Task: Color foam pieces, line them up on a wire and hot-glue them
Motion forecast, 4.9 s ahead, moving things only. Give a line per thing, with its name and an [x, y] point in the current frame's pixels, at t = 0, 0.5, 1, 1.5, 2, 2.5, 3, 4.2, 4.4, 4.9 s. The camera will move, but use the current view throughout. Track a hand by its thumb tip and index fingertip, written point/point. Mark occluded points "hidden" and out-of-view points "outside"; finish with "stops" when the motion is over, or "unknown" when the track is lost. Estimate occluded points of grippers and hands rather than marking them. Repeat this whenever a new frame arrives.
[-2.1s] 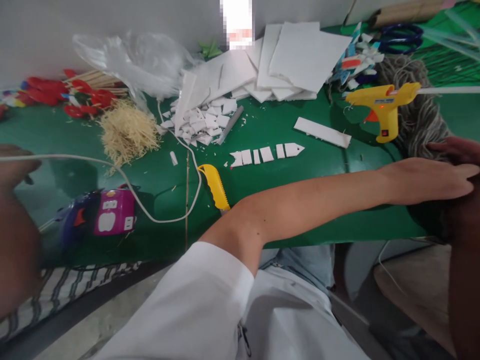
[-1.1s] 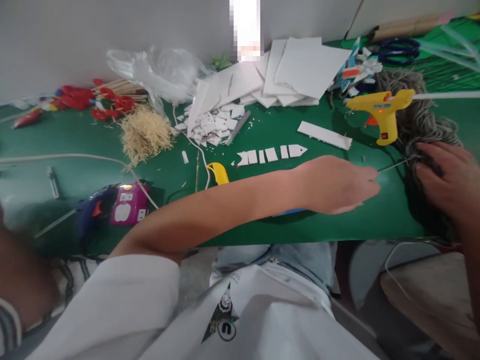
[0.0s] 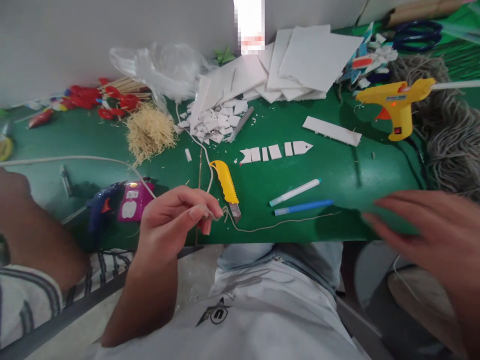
grey string: [244, 229] [242, 222] [289, 208] [268, 159] [248, 170] [266, 134] [271, 138] stops
white marker pen: [295, 192] [295, 192] [295, 192] [295, 192] [321, 182] [320, 175] [317, 166] stops
blue marker pen: [304, 207] [304, 207] [304, 207] [304, 207] [330, 189] [328, 178] stops
left hand: [202, 206]/[209, 214] [179, 193]/[178, 210] [257, 213]/[249, 207] [267, 173]/[269, 187] [261, 154]/[263, 162] [263, 140]/[265, 153] [247, 142]/[243, 148] [234, 145]/[248, 145] [234, 145]/[249, 146] [241, 143]/[247, 142]
right hand: [368, 212]/[375, 206] [339, 214]/[346, 220] [361, 189]/[366, 205] [306, 188]/[308, 169] [336, 195]/[323, 182] [271, 146]/[275, 147] [292, 140]/[296, 140] [295, 132]/[305, 128] [296, 131]/[308, 126] [311, 131]/[297, 130]

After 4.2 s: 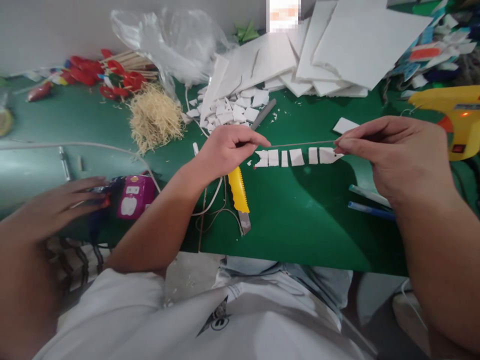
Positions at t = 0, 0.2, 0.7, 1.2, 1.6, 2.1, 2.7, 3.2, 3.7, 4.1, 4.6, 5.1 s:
grey string: [299, 144] [299, 145] [300, 141] [308, 176] [304, 179] [291, 150] [295, 151] [294, 151] stops
left hand: [252, 146]/[268, 148] [253, 147]/[269, 150] [261, 146]/[267, 144] [286, 160]/[287, 168] [299, 174]/[299, 183] [270, 139]/[276, 146] [263, 147]/[268, 147] [254, 149]/[266, 152] [252, 156]/[265, 158] [251, 157]/[261, 159] stops
right hand: [332, 140]/[347, 137] [333, 138]/[351, 135] [349, 139]/[332, 137] [344, 170]/[338, 169] [313, 187]/[301, 161] [306, 176]/[308, 172] [338, 154]/[324, 155] [338, 151]/[320, 150] [333, 155]/[321, 160] [331, 153]/[318, 156] [337, 150]/[323, 151] [332, 153]/[323, 156]

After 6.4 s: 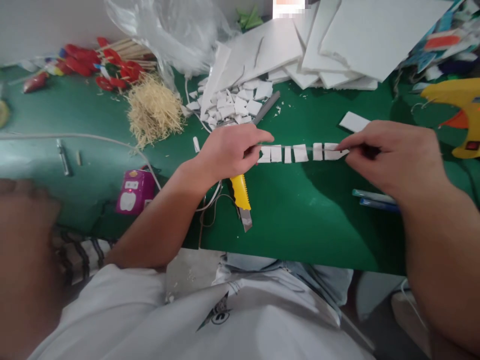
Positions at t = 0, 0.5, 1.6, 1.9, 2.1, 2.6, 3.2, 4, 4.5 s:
grey string: [300, 147] [306, 198] [292, 174] [291, 174] [294, 172] [312, 183] [309, 171] [311, 175] [309, 176]
yellow utility knife: [241, 192] [241, 192] [237, 176] [223, 181] [273, 243] [258, 214] stops
left hand: [256, 146]/[266, 147] [292, 177]/[289, 189] [247, 210]/[246, 212] [253, 218]/[248, 216] [261, 242]/[265, 242] [296, 177]/[284, 183] [291, 180]/[289, 191] [295, 178]/[292, 195] [295, 179]/[288, 195]
right hand: [350, 148]/[333, 150] [362, 192]/[355, 182] [300, 185]/[312, 186] [297, 186]/[311, 184] [299, 185]/[310, 184] [309, 170]/[315, 173] [306, 178]/[310, 180] [301, 184]/[293, 175] [297, 191]/[296, 177]

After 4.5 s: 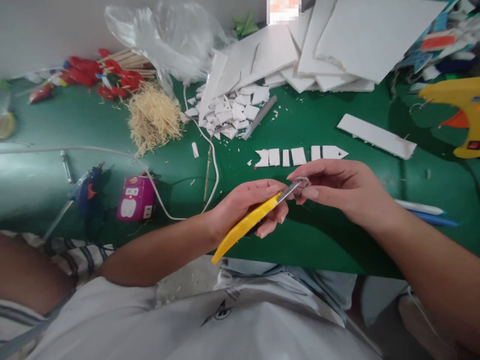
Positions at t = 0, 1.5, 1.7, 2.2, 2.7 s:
grey string: [305, 181] [300, 184] [297, 187] [296, 189] [318, 165]
yellow utility knife: [253, 218] [258, 215] [253, 219] [264, 212] [272, 208]
left hand: [291, 185]/[286, 200] [284, 187]/[292, 200] [290, 195]/[291, 205] [284, 200]/[285, 212] [283, 211]/[282, 209]
right hand: [293, 196]/[293, 182] [288, 184]/[295, 189] [288, 188]/[295, 194] [292, 188]/[301, 198] [320, 151]/[329, 164]

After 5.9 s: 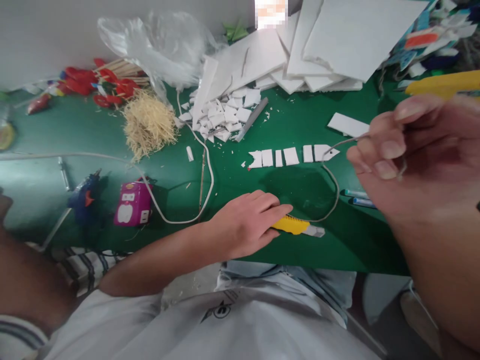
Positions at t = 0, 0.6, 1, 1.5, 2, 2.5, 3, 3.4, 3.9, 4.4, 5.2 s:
grey string: [339, 143] [301, 168] [299, 165] [298, 167] [287, 155] [287, 150] [288, 151] stops
yellow utility knife: [291, 225] [279, 222] stops
left hand: [278, 227]/[288, 210] [293, 178]/[285, 177] [292, 184]/[284, 170] [286, 184]/[280, 180] [261, 157]/[253, 154] [248, 153]/[256, 159] [252, 155]/[264, 155] [254, 156]/[265, 156] stops
right hand: [438, 111]/[399, 127] [323, 165]/[335, 157] [325, 168]/[345, 156] [325, 164]/[342, 155] [311, 157]/[317, 146] [316, 148]/[312, 150] [314, 148]/[309, 151] [318, 147]/[308, 150] [317, 148]/[308, 149] [318, 145]/[317, 145] [315, 146]/[314, 150]

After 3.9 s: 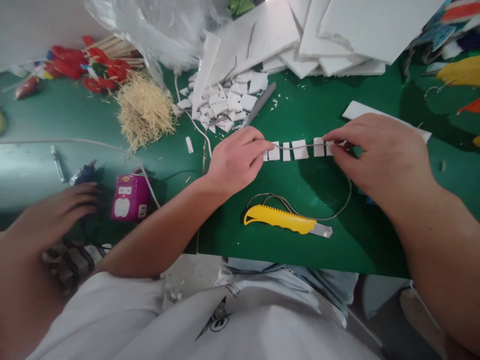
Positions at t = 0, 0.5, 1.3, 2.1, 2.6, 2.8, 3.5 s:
left hand: [260, 149]/[272, 149] [261, 149]/[273, 149] [262, 150]/[274, 150] [263, 152]/[275, 148] [259, 149]/[272, 145] [246, 145]/[263, 141] [267, 157]/[270, 142]
right hand: [331, 141]/[319, 142] [332, 138]/[330, 137] [328, 138]/[326, 143] [335, 139]/[331, 139] [342, 157]/[326, 150] [341, 162]/[324, 150] [342, 157]/[327, 148]

